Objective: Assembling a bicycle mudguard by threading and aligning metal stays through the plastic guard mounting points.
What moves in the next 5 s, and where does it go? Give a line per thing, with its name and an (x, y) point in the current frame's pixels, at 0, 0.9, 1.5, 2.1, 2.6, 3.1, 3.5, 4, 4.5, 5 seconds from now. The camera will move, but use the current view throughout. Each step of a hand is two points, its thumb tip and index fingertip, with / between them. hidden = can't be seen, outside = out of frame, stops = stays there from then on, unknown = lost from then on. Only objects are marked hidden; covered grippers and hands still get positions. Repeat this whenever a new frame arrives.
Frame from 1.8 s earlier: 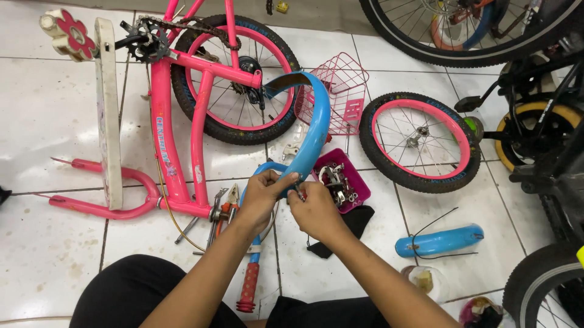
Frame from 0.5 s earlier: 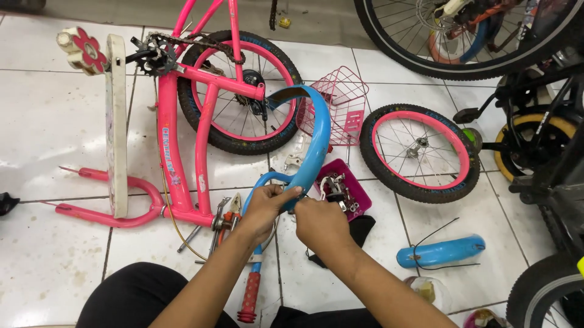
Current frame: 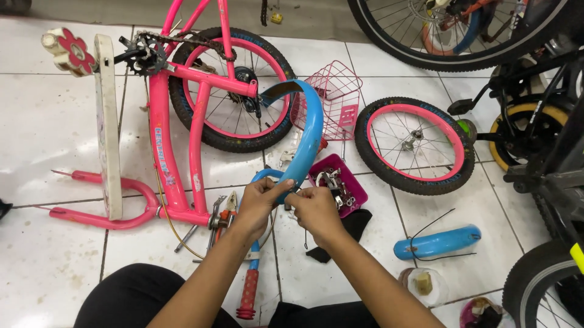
stubby red-handled screwdriver: (294, 194) (301, 196) (299, 197) (297, 199) (296, 203) (295, 205) (296, 206) (297, 207) (297, 208) hidden
right hand: (286, 199)/(291, 210) (295, 203)/(294, 203) (298, 210)/(300, 214) (290, 204)/(291, 196) (295, 204)/(287, 190) (291, 207)/(293, 199) (299, 201)/(290, 184) (292, 210)/(289, 204) (290, 210)/(294, 190) (293, 213)/(291, 208)

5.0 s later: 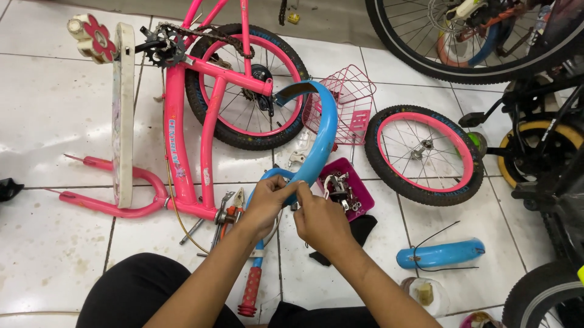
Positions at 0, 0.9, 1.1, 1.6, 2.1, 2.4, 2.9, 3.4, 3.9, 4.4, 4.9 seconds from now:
long blue mudguard with wire stay: (328, 117) (341, 119) (344, 115) (359, 104) (369, 87) (384, 75) (408, 83) (407, 87) (429, 117) (332, 86) (310, 88)
left hand: (302, 182)/(289, 193) (306, 198)/(297, 185) (305, 198)/(305, 178) (316, 193)/(313, 182) (329, 222)/(322, 184) (320, 241)/(314, 189) (323, 229)/(318, 192) (329, 225)/(320, 181) (302, 214)/(295, 215) (298, 209)/(295, 204) (279, 195)/(284, 188)
right hand: (303, 209)/(302, 204) (324, 186)/(315, 191) (311, 166)/(327, 170) (328, 155)/(339, 159) (355, 200)/(344, 183) (328, 204)/(321, 190) (325, 201)/(323, 187) (336, 188)/(332, 182) (344, 183)/(349, 186) (300, 204)/(296, 201) (297, 227)/(301, 220)

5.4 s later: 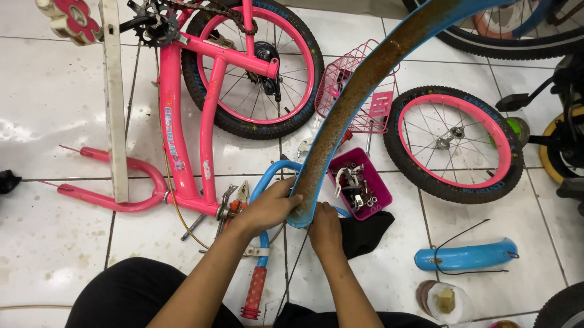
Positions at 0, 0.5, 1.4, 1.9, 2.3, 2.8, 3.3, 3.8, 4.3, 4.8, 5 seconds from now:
long blue mudguard with wire stay: (370, 73) (367, 66) (309, 64) (316, 67) (324, 72) (301, 68) (315, 71) (290, 74) (321, 77) (302, 77) (297, 79)
small silver combination wrench: hidden hidden (342, 192) (304, 206) (305, 209) (304, 205) (306, 200) (306, 201) (308, 203) (306, 199) (308, 198)
left hand: (298, 196)/(302, 182) (296, 194)/(302, 181) (289, 183)/(297, 172) (295, 179)/(299, 162) (302, 178)/(303, 157) (297, 177)/(302, 157) (294, 175)/(297, 156) (298, 174)/(300, 151) (299, 177)/(302, 155) (299, 174)/(299, 150) (301, 172)/(299, 151)
right hand: (315, 219)/(313, 212) (309, 222)/(311, 213) (357, 204)/(361, 200) (312, 220)/(318, 218) (308, 221)/(312, 219) (310, 217)/(318, 210) (306, 215)/(307, 206) (307, 217)/(305, 216) (313, 218)/(311, 216) (311, 216)/(311, 218) (312, 212)/(312, 216)

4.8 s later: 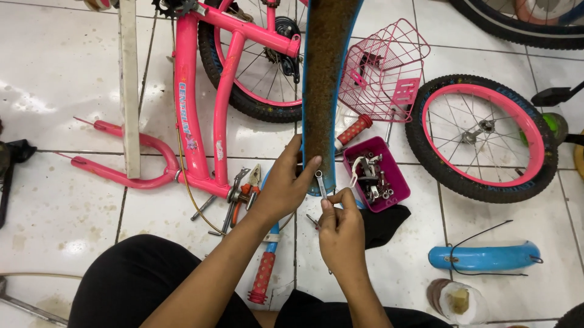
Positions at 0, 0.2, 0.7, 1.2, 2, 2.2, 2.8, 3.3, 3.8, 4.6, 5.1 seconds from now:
long blue mudguard with wire stay: (326, 56) (320, 58) (338, 52) (328, 46) (329, 47) (317, 46) (312, 40) (310, 38) (307, 37) (319, 43) (305, 42)
small silver combination wrench: (322, 188) (324, 186) (320, 190) (318, 188) (315, 189) (310, 191) (301, 194) (303, 193) (302, 191) (302, 195) (299, 216)
left hand: (317, 161)/(317, 136) (318, 159)/(318, 137) (315, 165)/(316, 149) (313, 161)/(313, 149) (311, 164)/(311, 146) (303, 165)/(307, 136) (297, 150)/(302, 150) (300, 152)/(306, 151) (300, 149)/(305, 152) (303, 151)/(307, 152) (326, 174)/(314, 155)
right hand: (325, 205)/(325, 208) (327, 201)/(327, 205) (321, 204)/(322, 208) (320, 202)/(321, 207) (319, 201)/(318, 208) (314, 202)/(315, 207) (302, 203)/(294, 211) (304, 202)/(287, 223) (296, 210)/(281, 222) (296, 208)/(281, 222) (301, 205)/(295, 207)

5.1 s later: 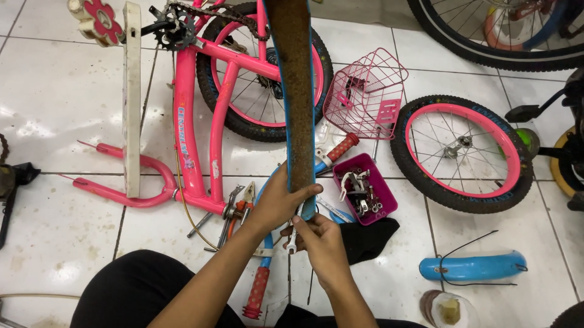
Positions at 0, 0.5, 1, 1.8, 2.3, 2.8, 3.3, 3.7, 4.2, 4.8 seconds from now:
long blue mudguard with wire stay: (296, 73) (319, 76) (314, 75) (325, 73) (255, 70) (270, 73) (317, 97) (329, 91) (349, 85) (338, 101)
small silver combination wrench: (295, 231) (302, 229) (301, 232) (318, 215) hidden hidden hidden hidden hidden hidden
left hand: (319, 190)/(307, 173) (310, 186)/(315, 170) (304, 202)/(309, 172) (312, 191)/(309, 174) (320, 200)/(313, 189) (286, 192)/(286, 186) (296, 189)/(300, 182) (304, 198)/(313, 192) (299, 199)/(310, 192) (294, 186)/(303, 182)
right hand: (296, 220)/(290, 222) (303, 219)/(298, 221) (306, 216)/(300, 218) (325, 202)/(320, 201) (298, 208)/(296, 221) (274, 239)/(272, 250) (313, 197)/(314, 175) (325, 201)/(329, 176) (331, 203)/(336, 180) (324, 199)/(327, 176)

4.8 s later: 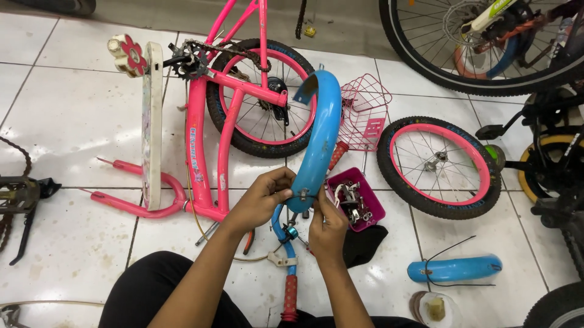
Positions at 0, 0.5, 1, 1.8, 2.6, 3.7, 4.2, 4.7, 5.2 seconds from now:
stubby red-handled screwdriver: (308, 247) (308, 247) (308, 247) (340, 275) (325, 202) (310, 207) stops
right hand: (317, 203)/(320, 181) (310, 200)/(311, 181) (337, 232)/(342, 226) (345, 286)/(347, 277) (320, 210)/(326, 198) (309, 216)/(313, 201) (300, 217)/(303, 198) (302, 217)/(310, 200) (302, 212)/(315, 190)

